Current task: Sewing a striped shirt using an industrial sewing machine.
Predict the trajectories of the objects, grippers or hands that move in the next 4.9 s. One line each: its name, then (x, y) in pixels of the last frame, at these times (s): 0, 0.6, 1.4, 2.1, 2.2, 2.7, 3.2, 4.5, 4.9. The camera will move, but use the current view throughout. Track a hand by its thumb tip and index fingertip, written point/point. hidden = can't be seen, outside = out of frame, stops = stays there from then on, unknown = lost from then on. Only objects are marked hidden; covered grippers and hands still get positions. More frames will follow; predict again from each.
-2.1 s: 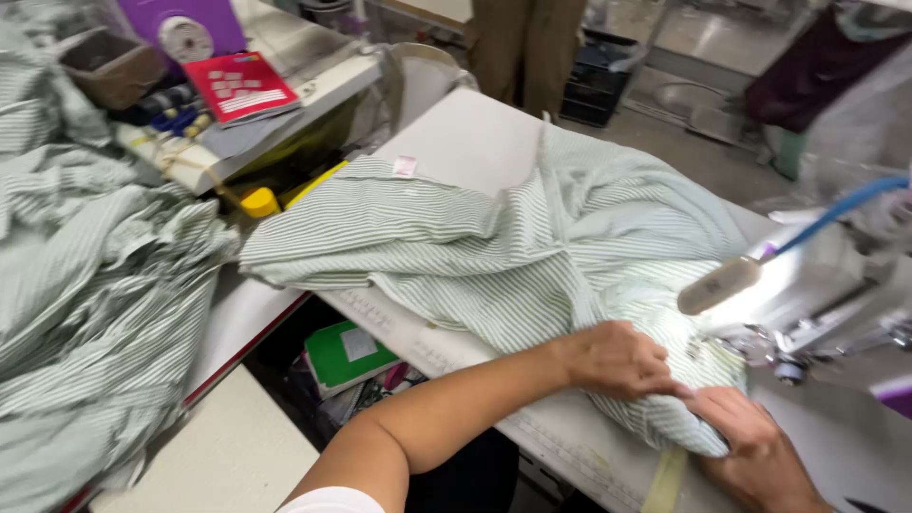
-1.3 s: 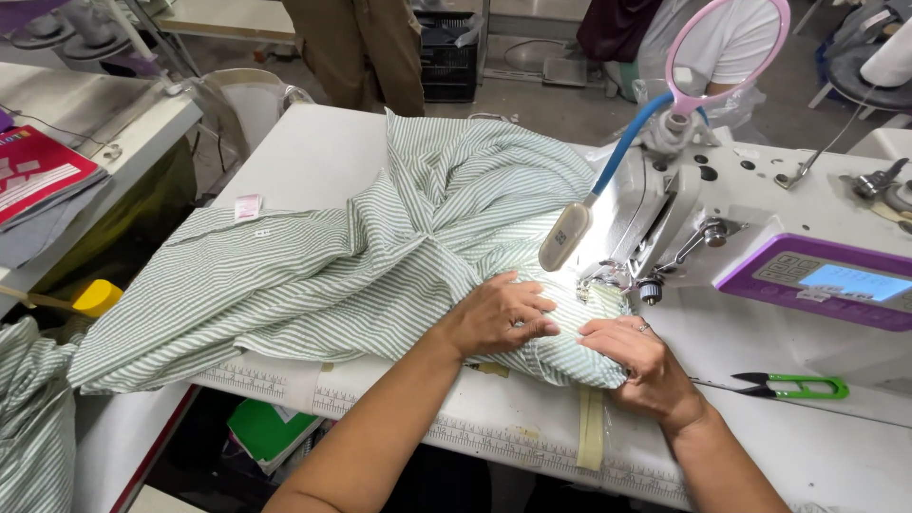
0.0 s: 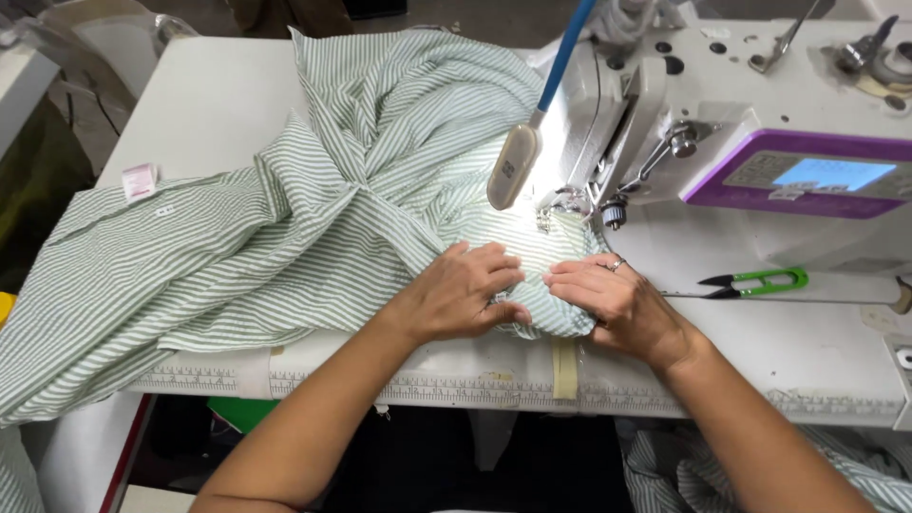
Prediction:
green and white striped shirt: (342, 207) (357, 198) (349, 186) (357, 186) (358, 184) (364, 184) (366, 182) (354, 176) (355, 175)
left hand: (528, 317)/(521, 279) (527, 329)/(540, 265) (520, 308)/(532, 239) (520, 232)/(508, 216) (525, 232)/(516, 216) (537, 227)/(530, 223) (531, 243)/(542, 229) (486, 278)/(535, 231) (487, 288)/(526, 273)
right hand: (565, 303)/(547, 292) (568, 301)/(556, 293) (571, 269)/(552, 267) (589, 239)/(584, 227) (582, 241)/(577, 228) (574, 245)/(576, 227) (569, 252)/(561, 227) (578, 257)/(551, 250) (566, 274)/(549, 254)

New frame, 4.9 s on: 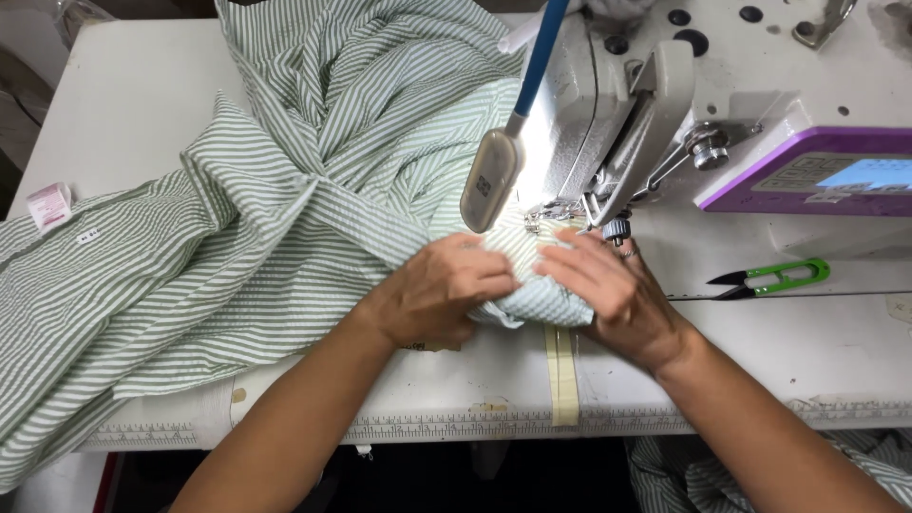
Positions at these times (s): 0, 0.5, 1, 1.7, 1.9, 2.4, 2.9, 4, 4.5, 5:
green and white striped shirt: (302, 192) (305, 201) (301, 193) (298, 190) (296, 196) (293, 213) (302, 225) (304, 223) (289, 219) (306, 207)
left hand: (469, 307)/(511, 289) (506, 331)/(504, 286) (503, 331)/(510, 278) (498, 282)/(503, 254) (506, 321)/(525, 309) (487, 330)/(503, 291) (488, 326)/(483, 304) (494, 326)/(507, 292) (495, 326)/(526, 272) (500, 342)/(520, 271)
right hand: (556, 290)/(536, 268) (554, 322)/(552, 307) (560, 313)/(555, 306) (559, 289)/(552, 262) (553, 300)/(547, 268) (553, 324)/(547, 313) (574, 333)/(544, 319) (561, 342)/(541, 324) (548, 334)/(537, 313) (554, 320)/(544, 304)

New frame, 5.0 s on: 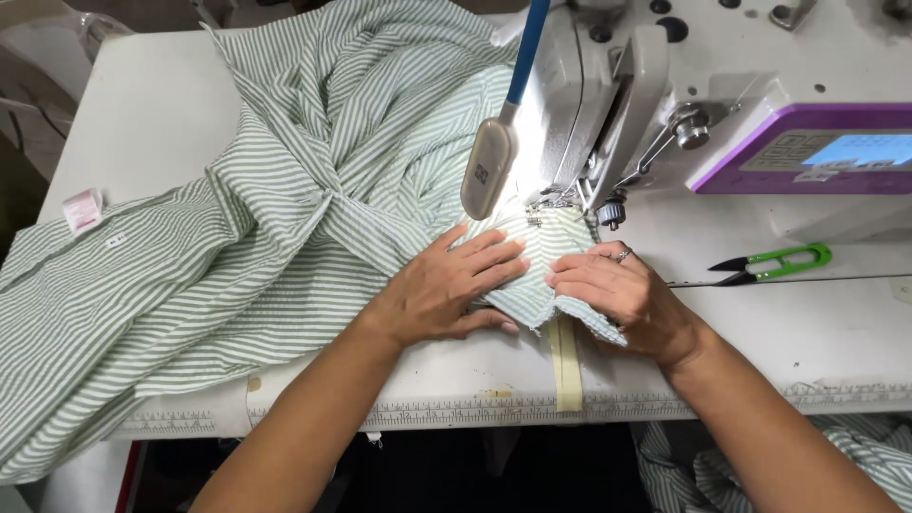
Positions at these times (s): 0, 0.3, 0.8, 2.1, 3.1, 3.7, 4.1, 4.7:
green and white striped shirt: (321, 207) (320, 206) (309, 217) (314, 193) (314, 184) (312, 192) (318, 193) (329, 193)
left hand: (513, 334)/(530, 264) (517, 327)/(530, 254) (507, 295)/(524, 260) (537, 259)/(541, 251) (536, 253)/(535, 257) (538, 257)/(533, 258) (541, 280)/(536, 281) (529, 328)/(543, 273)
right hand: (566, 309)/(555, 295) (563, 296)/(554, 285) (578, 305)/(554, 286) (567, 263)/(556, 245) (560, 256)/(549, 245) (557, 259)/(547, 249) (560, 287)/(555, 281) (559, 307)/(551, 297)

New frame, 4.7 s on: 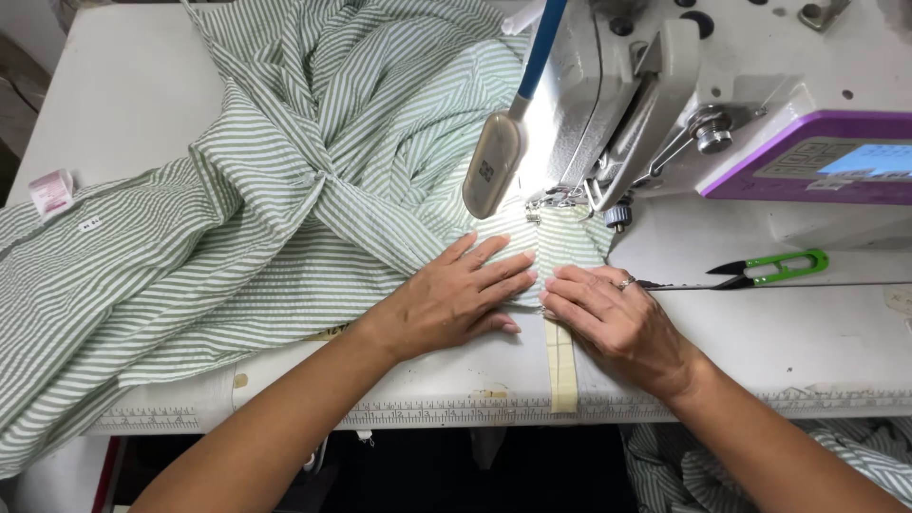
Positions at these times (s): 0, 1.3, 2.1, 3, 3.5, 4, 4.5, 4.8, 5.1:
green and white striped shirt: (311, 190) (304, 186) (303, 178) (300, 179) (301, 171) (301, 167) (290, 164) (292, 168) (298, 172)
left hand: (518, 332)/(534, 275) (515, 288)/(527, 245) (503, 275)/(522, 258) (508, 269)/(524, 243) (507, 256)/(521, 231) (514, 261)/(529, 228) (511, 255)/(521, 218) stops
right hand: (550, 312)/(542, 301) (554, 275)/(546, 271) (559, 261)/(548, 259) (565, 256)/(554, 242) (586, 221)/(600, 233) (561, 233)/(568, 221) (563, 239)/(559, 219) (568, 240)/(557, 218) (571, 238)/(558, 217)

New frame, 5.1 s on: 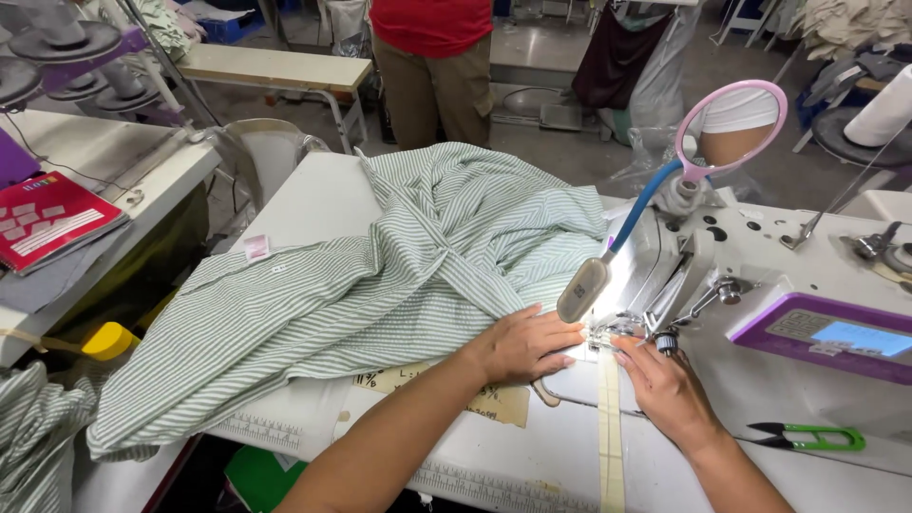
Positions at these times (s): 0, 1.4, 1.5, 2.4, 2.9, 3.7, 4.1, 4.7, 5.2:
green and white striped shirt: (432, 264) (361, 254) (361, 255) (365, 255) (366, 254) (360, 251) (357, 253) (354, 253) (347, 254)
left hand: (570, 361)/(584, 334) (472, 309)/(469, 308) (470, 307)/(469, 307) (458, 301)/(455, 292) (461, 303)/(456, 296) (468, 310)/(461, 303) (470, 314)/(463, 307) (468, 313)/(462, 308) (460, 306)/(462, 297)
right hand: (622, 360)/(614, 341) (643, 352)/(632, 347) (644, 353)/(632, 348) (649, 354)/(641, 336) (651, 356)/(644, 338) (648, 350)/(641, 335) (643, 349)/(641, 337) (639, 351)/(634, 342) (628, 353)/(624, 340)

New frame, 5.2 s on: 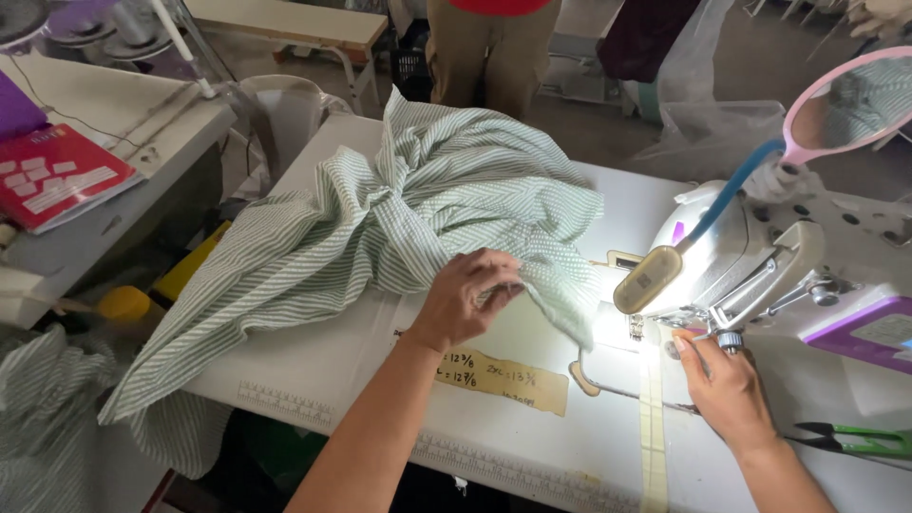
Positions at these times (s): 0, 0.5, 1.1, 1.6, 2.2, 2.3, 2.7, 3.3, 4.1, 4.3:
green and white striped shirt: (399, 228) (401, 213) (411, 212) (411, 212) (403, 216) (396, 224) (376, 426) outside outside outside
left hand: (519, 292)/(520, 282) (504, 273)/(516, 260) (516, 280)/(526, 268) (518, 283)/(528, 270) (495, 253)/(487, 260) (421, 238)/(425, 232) outside/(338, 498) unknown
right hand: (683, 349)/(679, 335) (680, 356)/(675, 341) (681, 358)/(673, 342) (677, 355)/(670, 341) (681, 337)/(676, 331) (674, 349)/(668, 338) (570, 417)/(602, 365) (624, 475)/(586, 438) unknown

